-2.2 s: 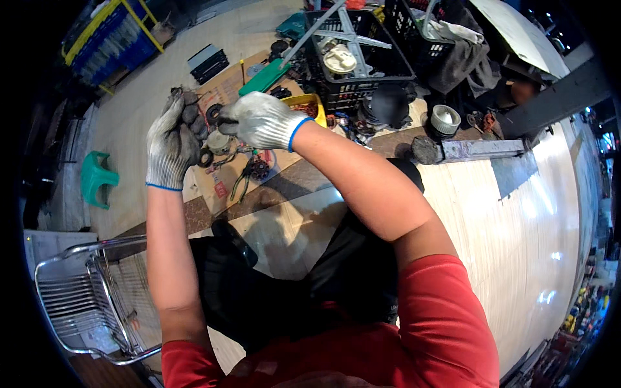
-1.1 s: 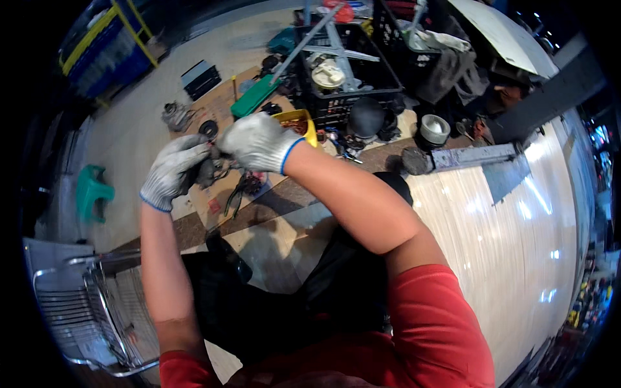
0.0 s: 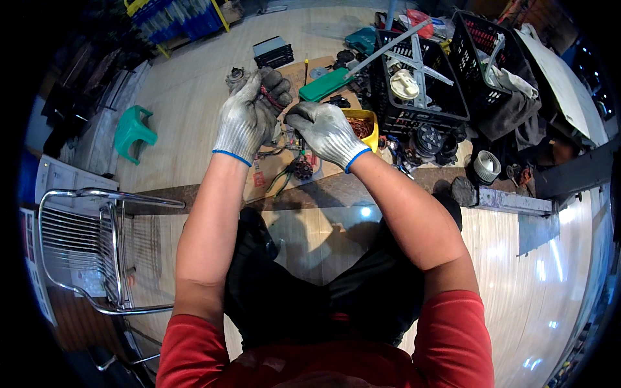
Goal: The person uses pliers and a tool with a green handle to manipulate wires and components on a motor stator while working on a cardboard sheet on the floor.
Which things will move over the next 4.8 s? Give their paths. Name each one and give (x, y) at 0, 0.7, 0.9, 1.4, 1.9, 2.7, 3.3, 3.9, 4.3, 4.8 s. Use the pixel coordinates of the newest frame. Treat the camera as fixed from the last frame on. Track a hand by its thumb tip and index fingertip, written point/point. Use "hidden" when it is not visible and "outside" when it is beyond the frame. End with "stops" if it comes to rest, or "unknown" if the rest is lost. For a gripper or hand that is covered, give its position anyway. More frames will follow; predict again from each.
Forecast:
small bundle of copper wire: (272, 98) hidden hidden hidden (259, 97) (196, 105) (260, 101) (271, 89) (290, 107) (293, 103)
left hand: (252, 74)/(266, 73) (157, 92)/(166, 84) (145, 103)/(156, 94) (156, 97)/(167, 92) (245, 100)/(258, 103) (178, 88)/(191, 84) (241, 77)/(258, 73) (258, 92)/(275, 97) (288, 107)/(292, 118) (290, 102)/(295, 113)
right hand: (290, 123)/(290, 118) (321, 130)/(319, 126) (333, 143)/(333, 135) (373, 153)/(370, 151) (354, 98)/(357, 81) (440, 70)/(450, 74) (283, 128)/(283, 115) (304, 103)/(297, 89) (303, 114)/(295, 105) (304, 113)/(295, 93)

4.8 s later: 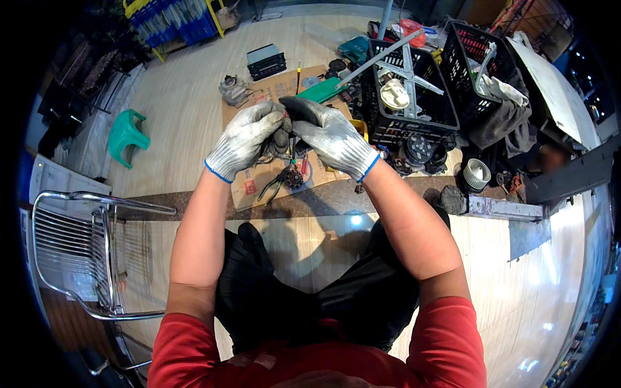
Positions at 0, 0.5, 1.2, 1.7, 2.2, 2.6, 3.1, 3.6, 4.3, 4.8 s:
small bundle of copper wire: (285, 113) (292, 110) (297, 108) (299, 111) (302, 103) (314, 125) (316, 120) (317, 121) (314, 103) (318, 115)
left hand: (282, 113)/(287, 124) (285, 102)/(285, 108) (289, 107)/(290, 101) (299, 117)/(294, 119) (301, 116)/(307, 127) (312, 123)/(318, 132) (306, 117)/(318, 121) (312, 131)/(317, 130) (310, 119)/(321, 127) (313, 122)/(323, 127)
right hand: (296, 124)/(287, 104) (296, 115)/(292, 104) (304, 112)/(308, 113) (310, 111)/(306, 106) (320, 92)/(309, 88) (313, 99)/(294, 102) (318, 94)/(303, 104) (313, 98)/(303, 107) (340, 76)/(311, 88) (319, 96)/(307, 105)

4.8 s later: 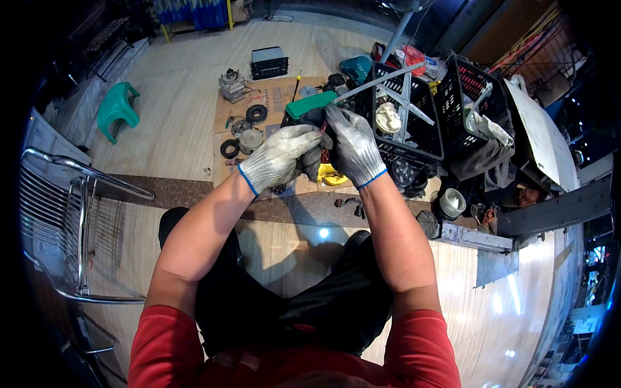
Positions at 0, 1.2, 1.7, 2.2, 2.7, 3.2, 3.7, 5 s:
left hand: (319, 133)/(326, 139) (324, 142)/(325, 155) (324, 140)/(317, 140) (318, 133)/(327, 148) (324, 140)/(328, 152) (320, 134)/(319, 145) (321, 134)/(314, 130) (322, 138)/(331, 149)
right hand: (329, 109)/(314, 115) (333, 104)/(321, 111) (335, 100)/(326, 104) (339, 97)/(325, 105) (340, 96)/(326, 106) (342, 97)/(328, 103) (324, 106)/(314, 110) (344, 100)/(330, 106)

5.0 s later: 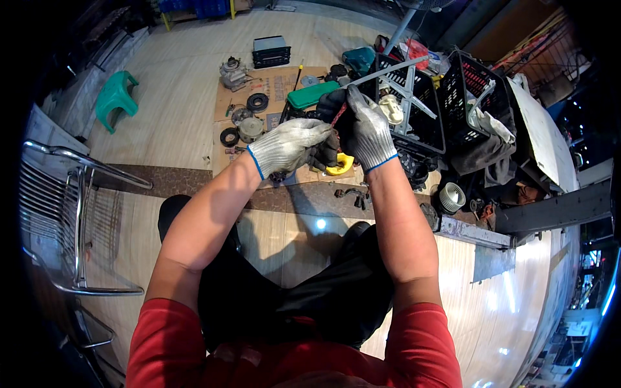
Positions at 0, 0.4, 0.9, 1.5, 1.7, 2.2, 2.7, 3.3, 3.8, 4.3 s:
small bundle of copper wire: (339, 114) (341, 115) (324, 107) (329, 112) (330, 114) (302, 102) (283, 85) (283, 85) (281, 85) (290, 86)
left hand: (328, 126)/(336, 137) (333, 127)/(333, 134) (322, 118)/(318, 119) (325, 124)/(320, 122) (324, 119)/(328, 126) (308, 93)/(311, 99) (287, 82)/(290, 79) (290, 81)/(290, 81) (283, 80)/(293, 82) (298, 88)/(308, 90)
right hand: (351, 88)/(337, 94) (354, 89)/(337, 90) (352, 87)/(333, 90) (332, 101)/(332, 102) (332, 101)/(324, 103) (337, 96)/(320, 100) (303, 118)/(299, 122) (300, 119)/(294, 125) (295, 125)/(294, 126) (304, 111)/(297, 110)

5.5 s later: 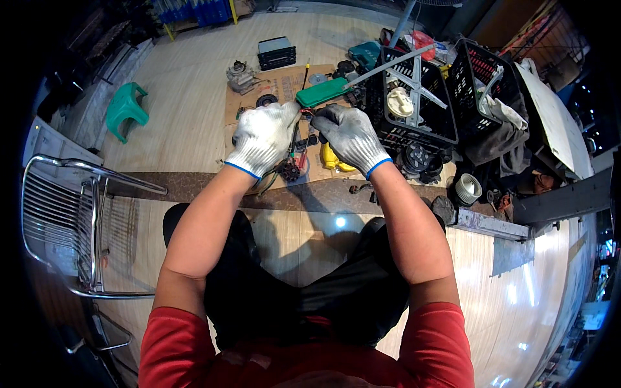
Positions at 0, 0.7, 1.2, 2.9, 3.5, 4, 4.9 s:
left hand: (296, 116)/(290, 112) (296, 134)/(289, 129) (290, 120)/(283, 119) (293, 120)/(289, 117) (292, 103)/(287, 97) (291, 99)/(281, 95) (295, 105)/(297, 104)
right hand: (315, 121)/(319, 121) (316, 124)/(318, 114) (309, 126)/(315, 123) (312, 119)/(312, 116) (317, 102)/(323, 104) (313, 98)/(318, 98) (315, 101)/(317, 105)

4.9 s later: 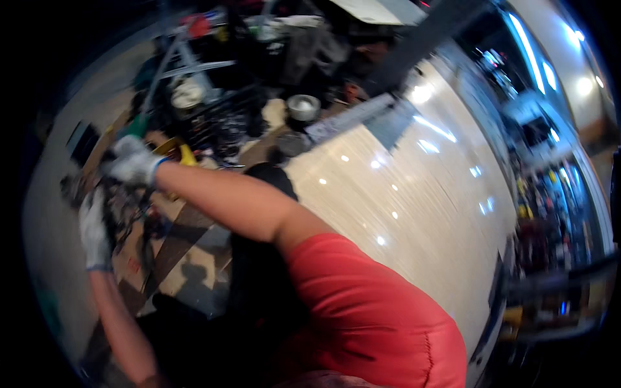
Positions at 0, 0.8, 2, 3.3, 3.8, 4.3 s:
left hand: (97, 190)/(102, 184) (102, 185)/(112, 190) (109, 188)/(103, 191) (109, 185)/(121, 190) (107, 192)/(119, 197) (104, 188)/(117, 189)
right hand: (111, 168)/(115, 169) (106, 166)/(105, 168) stops

